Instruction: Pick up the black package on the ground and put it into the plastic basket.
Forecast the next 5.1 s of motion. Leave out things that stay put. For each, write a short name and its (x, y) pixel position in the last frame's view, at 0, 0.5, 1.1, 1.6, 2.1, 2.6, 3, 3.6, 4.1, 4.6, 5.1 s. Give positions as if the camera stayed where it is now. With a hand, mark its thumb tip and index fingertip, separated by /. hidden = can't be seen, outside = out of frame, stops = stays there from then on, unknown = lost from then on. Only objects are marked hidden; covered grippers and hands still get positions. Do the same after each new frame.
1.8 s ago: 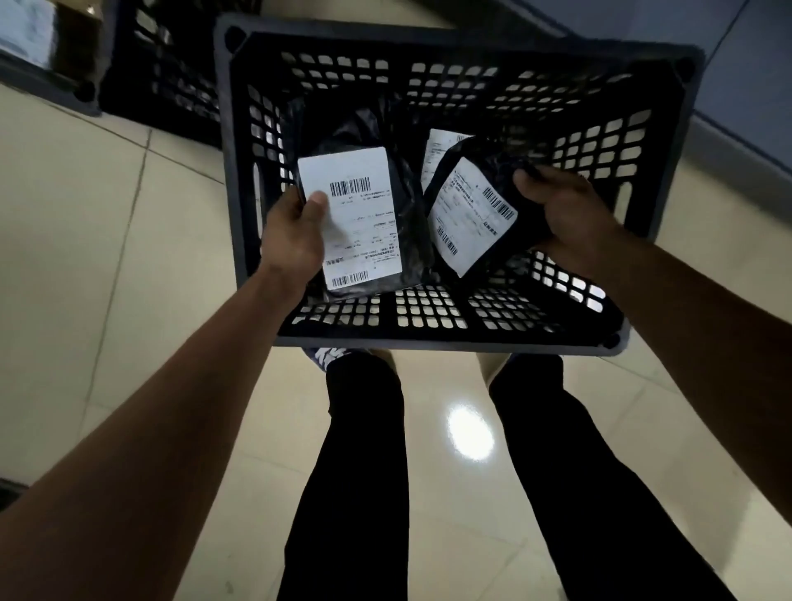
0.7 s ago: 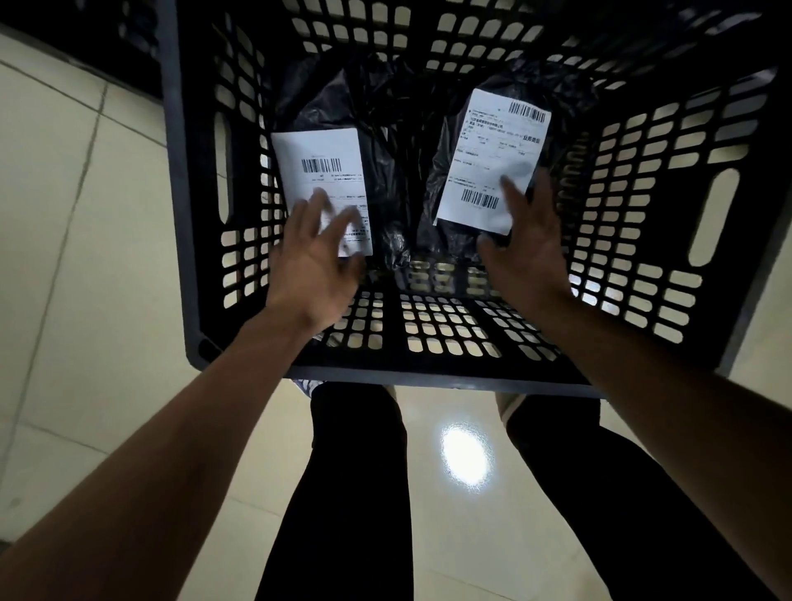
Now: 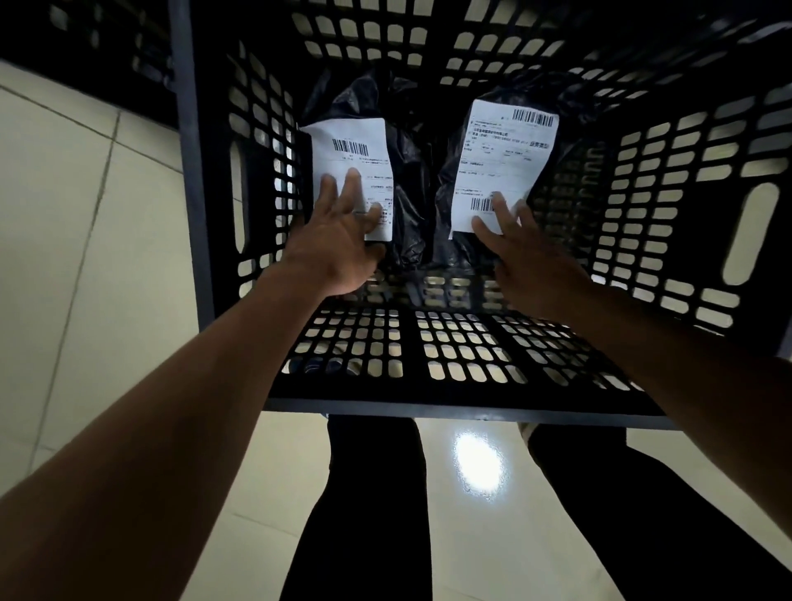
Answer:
left hand: (378, 245)/(376, 198) (355, 195)/(342, 164) (672, 240)/(567, 107) unknown
right hand: (502, 265)/(478, 214) (484, 237)/(474, 191) outside unknown

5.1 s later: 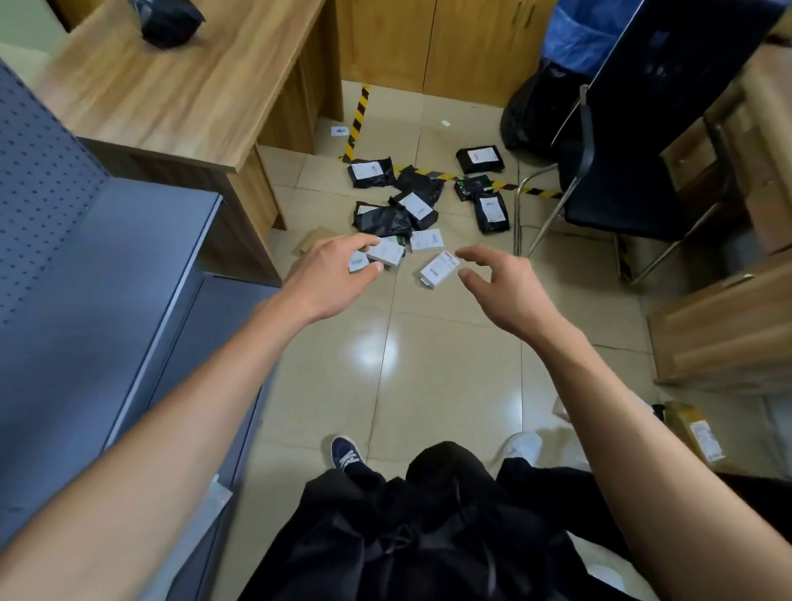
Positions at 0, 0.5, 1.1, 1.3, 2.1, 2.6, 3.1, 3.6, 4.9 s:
left hand: (377, 264)/(376, 241) (433, 159)/(434, 149) (457, 97)/(454, 94) (432, 80)/(429, 77) (386, 83)/(380, 85) (400, 140)/(395, 144) (389, 195)/(386, 195) (380, 219)/(378, 219) (373, 224)/(373, 225)
right hand: (466, 270)/(458, 253) (496, 175)/(488, 168) (498, 107)/(492, 98) (478, 86)/(471, 81) (431, 86)/(424, 88) (429, 135)/(422, 141) (414, 201)/(409, 204) (402, 209)/(397, 207) (395, 198)/(388, 195)

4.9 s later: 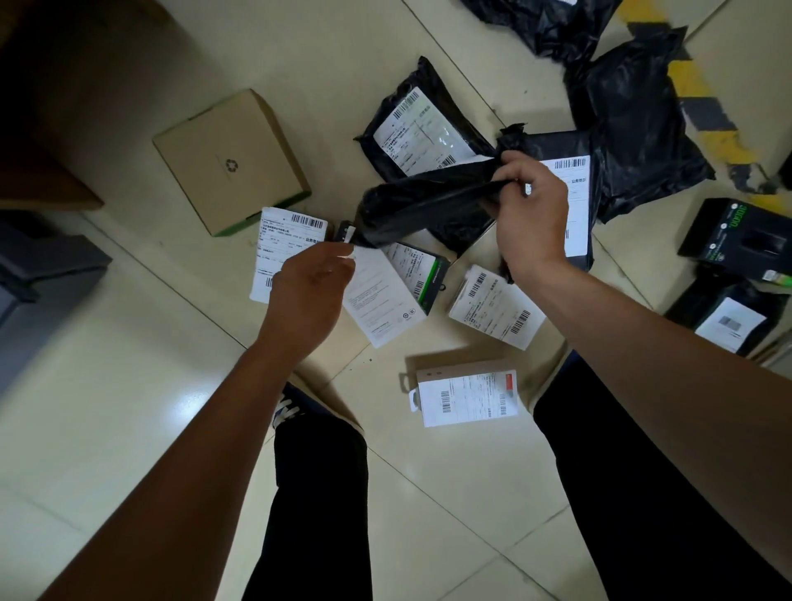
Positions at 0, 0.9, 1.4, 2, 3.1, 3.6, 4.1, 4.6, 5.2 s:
wide black package with white label: (429, 204) (422, 221) (366, 235) (308, 231) (310, 236) hidden hidden hidden hidden
black package with green-tinged label: (427, 139) (427, 139) (427, 139) (433, 158) (510, 135) hidden hidden hidden hidden
left hand: (350, 263)/(356, 254) (368, 283)/(373, 290) (333, 279)/(320, 269) (281, 265)/(264, 246) (263, 288)/(233, 266) unknown
right hand: (506, 194)/(483, 182) (479, 199)/(465, 198) (456, 241)/(454, 213) (452, 159)/(486, 205) (561, 193)/(557, 180) unknown

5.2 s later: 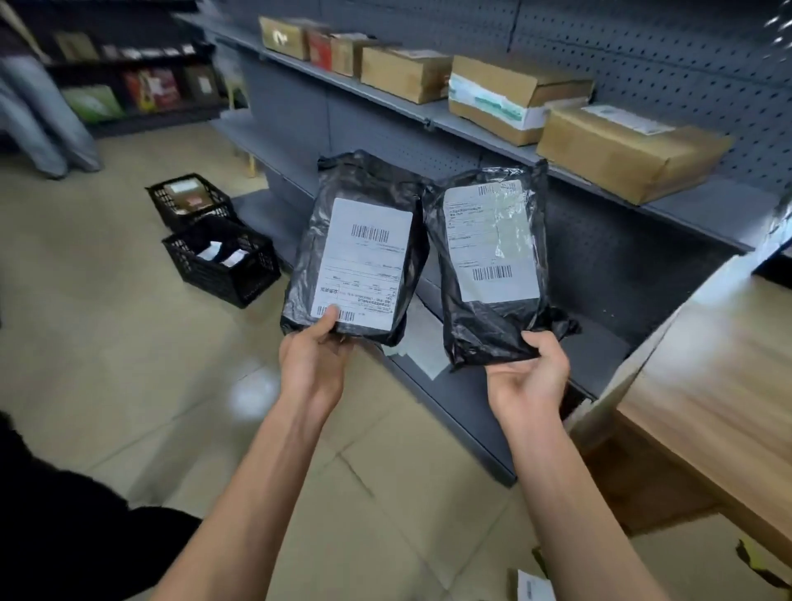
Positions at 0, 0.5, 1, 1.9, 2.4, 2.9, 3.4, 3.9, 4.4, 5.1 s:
wide black package with white label: (359, 250) (258, 229) (246, 182) (120, 149) (82, 140) (47, 142) (45, 129) (78, 111) (128, 116) (166, 153)
black package with green-tinged label: (493, 263) (368, 228) (325, 185) (193, 141) (146, 142) (115, 139) (116, 134) (145, 129) (190, 142) (201, 184)
left hand: (340, 313)/(337, 295) (251, 277)/(244, 267) (241, 222)/(233, 221) (125, 184)/(111, 187) (90, 177)/(76, 177) (54, 170)/(44, 180) (47, 149)/(39, 162) (76, 132)/(67, 134) (121, 132)/(118, 139) (159, 168)/(157, 169)
right hand: (515, 336)/(518, 312) (388, 267)/(383, 253) (350, 204)/(351, 208) (213, 150)/(223, 148) (169, 151)/(175, 145) (130, 140)/(134, 136) (125, 133)/(124, 126) (150, 130)/(154, 126) (185, 143)/(186, 138) (191, 185)/(193, 181)

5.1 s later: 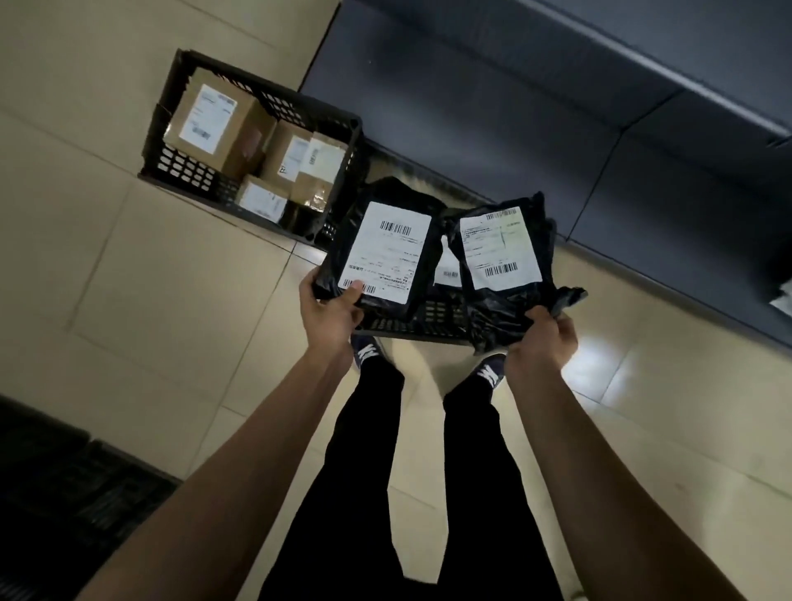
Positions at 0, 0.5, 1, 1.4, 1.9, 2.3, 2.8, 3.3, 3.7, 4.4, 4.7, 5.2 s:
wide black package with white label: (382, 248) (405, 269) (403, 259) stops
black package with green-tinged label: (504, 269) (493, 271) (467, 269) (457, 263) stops
left hand: (363, 287)/(334, 274) (400, 289)/(376, 283) (402, 281)/(383, 276) (397, 280)/(380, 277) (397, 286)/(369, 275) (416, 297)/(419, 271) (408, 287)/(411, 257) (417, 271)/(412, 251) (431, 262)/(425, 241) (544, 246)/(539, 179) (694, 258)/(731, 155) unknown
right hand: (524, 317)/(535, 311) (506, 311)/(512, 304) (474, 301)/(481, 293) (450, 293)/(454, 291) (462, 302)/(473, 297) (446, 305)/(449, 274) (452, 306)/(443, 279) (448, 288)/(450, 269) (469, 284)/(474, 261) (569, 313)/(573, 266) (732, 377)/(757, 315) outside

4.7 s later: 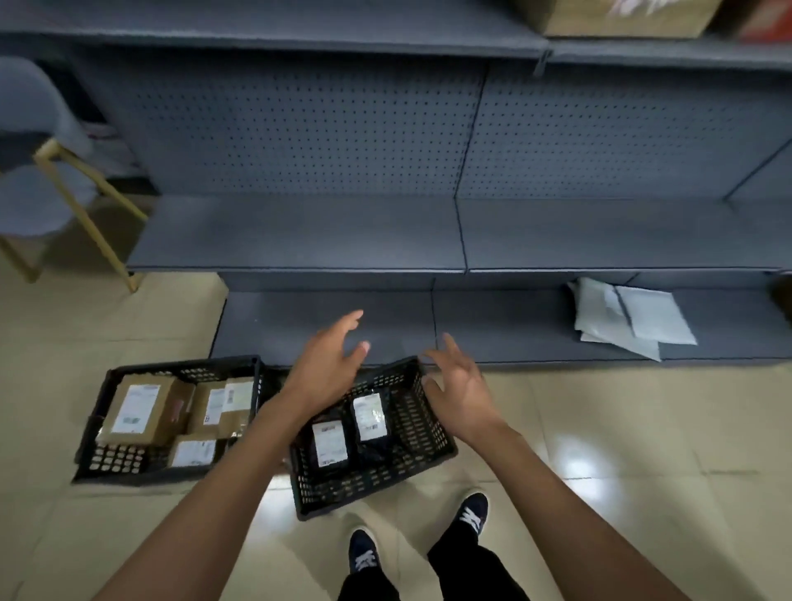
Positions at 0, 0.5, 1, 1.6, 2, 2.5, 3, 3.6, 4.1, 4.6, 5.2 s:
left hand: (365, 342)/(360, 309) (661, 337)/(673, 294) outside outside outside outside outside outside outside outside outside
right hand: (427, 377)/(426, 350) (705, 414)/(716, 374) outside outside outside outside outside outside outside outside outside

